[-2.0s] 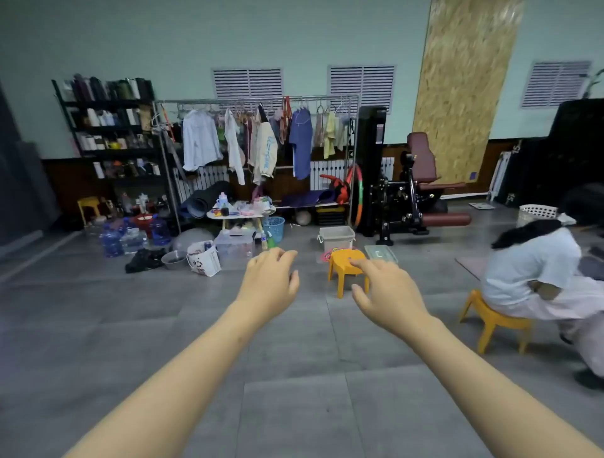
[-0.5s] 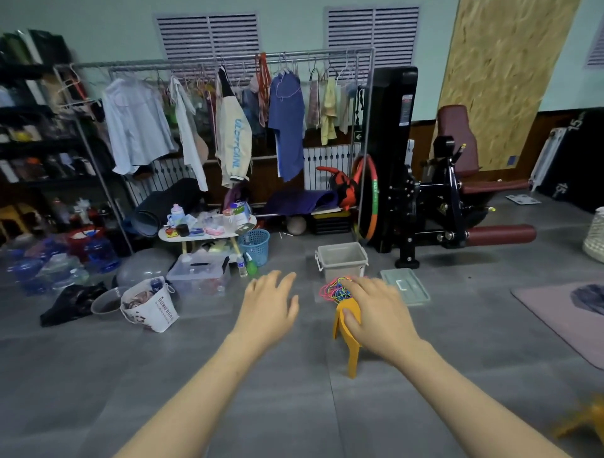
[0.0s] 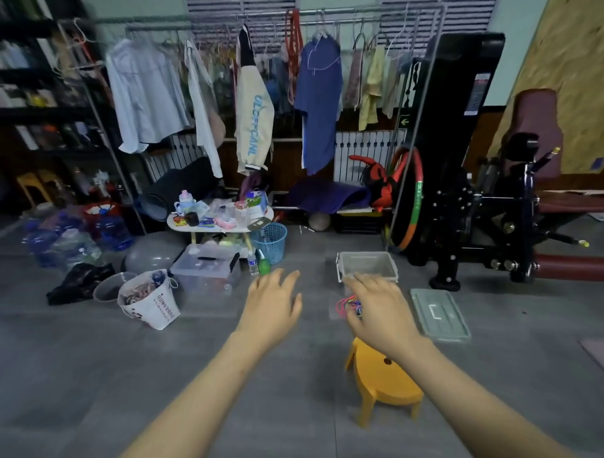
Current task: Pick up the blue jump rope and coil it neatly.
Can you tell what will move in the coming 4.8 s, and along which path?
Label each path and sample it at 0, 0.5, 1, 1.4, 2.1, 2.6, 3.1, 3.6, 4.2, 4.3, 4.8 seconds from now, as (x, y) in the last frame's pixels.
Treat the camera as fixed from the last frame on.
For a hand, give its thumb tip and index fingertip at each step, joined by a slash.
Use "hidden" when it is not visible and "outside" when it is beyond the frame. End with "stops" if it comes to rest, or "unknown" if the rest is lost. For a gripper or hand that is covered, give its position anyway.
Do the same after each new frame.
left hand: (298, 292)/(295, 269) (294, 216)/(295, 205) (319, 188)/(322, 181) (334, 180)/(335, 176) (354, 182)/(355, 181) (363, 191)/(362, 193) (374, 244)/(370, 247) (371, 262)/(368, 258) (372, 271)/(369, 265) (372, 272)/(369, 266) (369, 289)/(367, 286)
right hand: (347, 314)/(346, 287) (321, 223)/(323, 214) (336, 192)/(338, 184) (351, 181)/(354, 174) (365, 182)/(368, 179) (377, 190)/(378, 188) (384, 244)/(383, 240) (380, 263)/(380, 258) (383, 274)/(383, 267) (382, 276)/(382, 269) (378, 287)/(377, 290)

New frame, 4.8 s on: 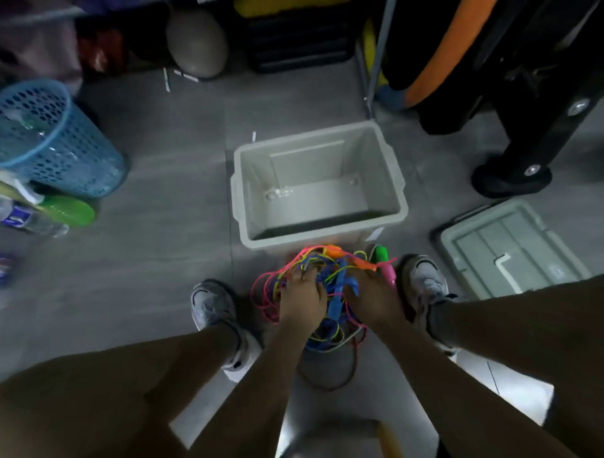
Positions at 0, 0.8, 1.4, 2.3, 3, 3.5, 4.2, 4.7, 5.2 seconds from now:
blue jump rope: (334, 297) (330, 297) (342, 240) (391, 32) (324, 167) (322, 176) (325, 175) (289, 211) (300, 186)
left hand: (320, 283)/(314, 267) (321, 274)/(322, 286) (302, 212)/(309, 217) unknown
right hand: (347, 281)/(345, 269) (335, 277)/(337, 284) (336, 215)/(336, 228) unknown

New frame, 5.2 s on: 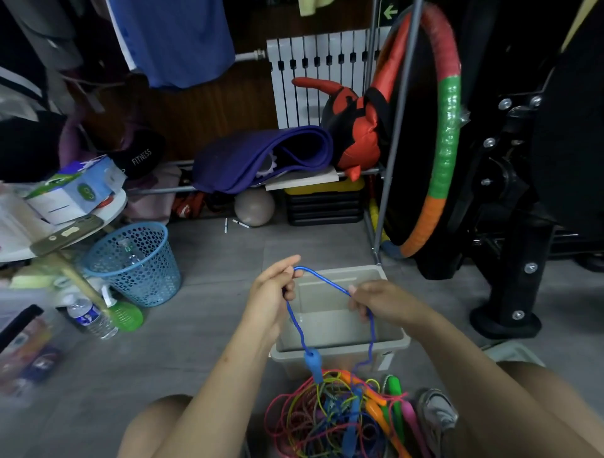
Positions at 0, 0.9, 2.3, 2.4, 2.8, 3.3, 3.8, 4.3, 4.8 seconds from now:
blue jump rope: (326, 302) (325, 318) (323, 300) (324, 300) (313, 296) (312, 292) (301, 302) (313, 300) (322, 298)
left hand: (291, 273)/(298, 261) (271, 259)/(285, 280) (345, 293)/(324, 294) (345, 299)/(327, 297) (295, 266)/(298, 275) (330, 272)/(331, 289) (292, 263)/(293, 278) (326, 285)/(331, 301) (343, 299)/(348, 292)
right hand: (347, 285)/(351, 308) (338, 292)/(365, 322) (339, 280)/(346, 283) (337, 281)/(348, 284) (355, 284)/(368, 309) (344, 284)/(344, 296) (362, 295)/(380, 308) (347, 277)/(360, 294) (343, 276)/(343, 283)

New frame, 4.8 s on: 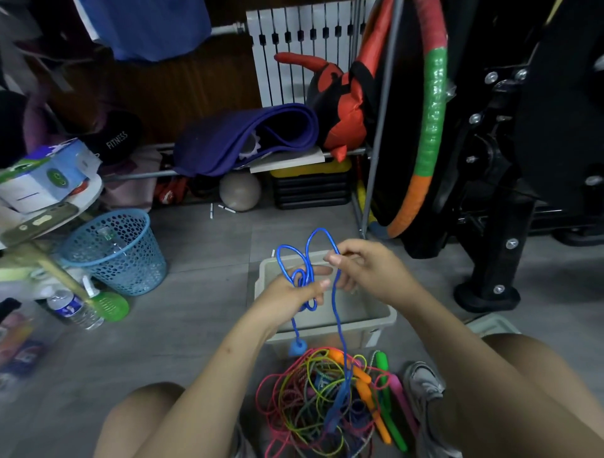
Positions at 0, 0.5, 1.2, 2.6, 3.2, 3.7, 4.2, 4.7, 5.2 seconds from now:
blue jump rope: (308, 279) (284, 276) (309, 288) (286, 273) (304, 288) (305, 282) (270, 282) (311, 288) (287, 273)
left hand: (328, 278)/(334, 271) (287, 247)/(297, 255) (333, 283)/(323, 296) (272, 240)/(280, 259) (341, 304)/(325, 293) (317, 268)/(326, 284) (260, 250)/(268, 261) (331, 297)/(332, 288) (291, 250)/(296, 262)
right hand: (328, 256)/(328, 263) (316, 286)/(312, 318) (338, 246)/(334, 248) (328, 286)/(328, 292) (327, 260)/(328, 261) (330, 276)/(329, 299) (350, 292)/(360, 303) (328, 252)/(321, 257) (309, 303)/(304, 306)

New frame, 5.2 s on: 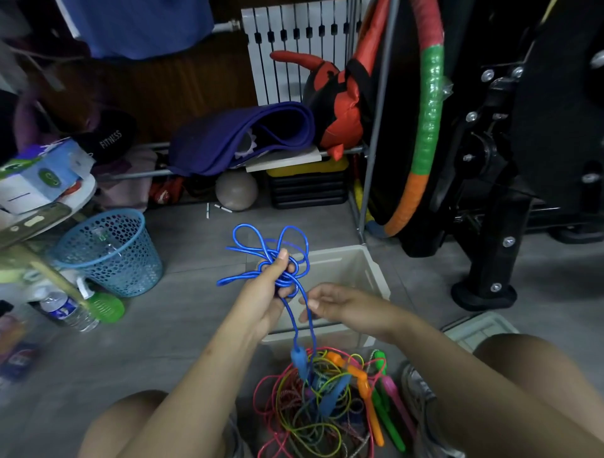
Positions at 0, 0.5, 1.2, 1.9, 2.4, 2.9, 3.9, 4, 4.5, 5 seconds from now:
blue jump rope: (283, 274) (286, 273) (312, 284) (273, 276) (288, 288) (291, 280) (340, 318) (341, 321) (329, 318) (329, 326)
left hand: (287, 250)/(292, 262) (287, 264)/(288, 269) (328, 283)/(329, 288) (265, 245)/(280, 244) (292, 265)/(289, 284) (261, 243)/(287, 260) (324, 293)/(343, 310) (332, 310)/(346, 316) (310, 306)/(320, 310) (326, 305)/(324, 285)
right hand: (306, 304)/(300, 306) (356, 240)/(347, 249) (360, 230)/(352, 236) (324, 300)/(334, 313) (341, 262)/(327, 269) (332, 259)/(327, 267) (326, 266)/(324, 281) (329, 258)/(324, 274) (351, 250)/(351, 269) (327, 292)/(328, 288)

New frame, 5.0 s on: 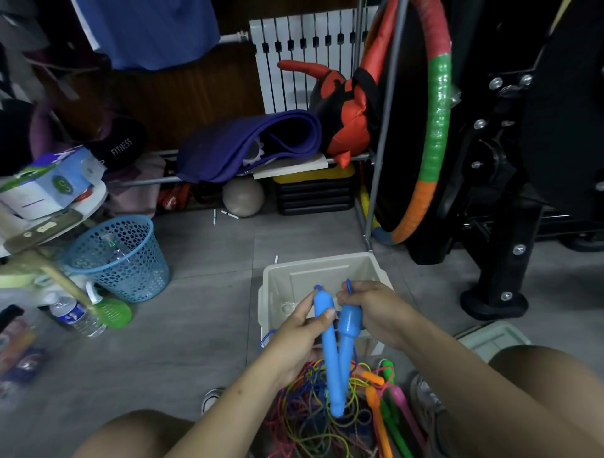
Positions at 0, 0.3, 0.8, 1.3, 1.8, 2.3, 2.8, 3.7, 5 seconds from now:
blue jump rope: (338, 335) (336, 336) (331, 328) (328, 325) (322, 318) (306, 297) (302, 296) (314, 316) (312, 309)
left hand: (336, 314)/(333, 293) (345, 331)/(333, 288) (350, 324)/(352, 331) (344, 317)/(352, 330) (340, 308)/(347, 321) (311, 277)/(324, 287) (311, 277)/(318, 286) (334, 315)/(326, 325) (315, 303)/(326, 307)
right hand: (336, 300)/(337, 296) (340, 283)/(337, 276) (331, 286)/(334, 269) (333, 281)/(334, 274) (332, 264)/(343, 252) (340, 268)/(330, 270) (339, 279)/(323, 267) (319, 307)/(319, 303) (334, 265)/(324, 293)

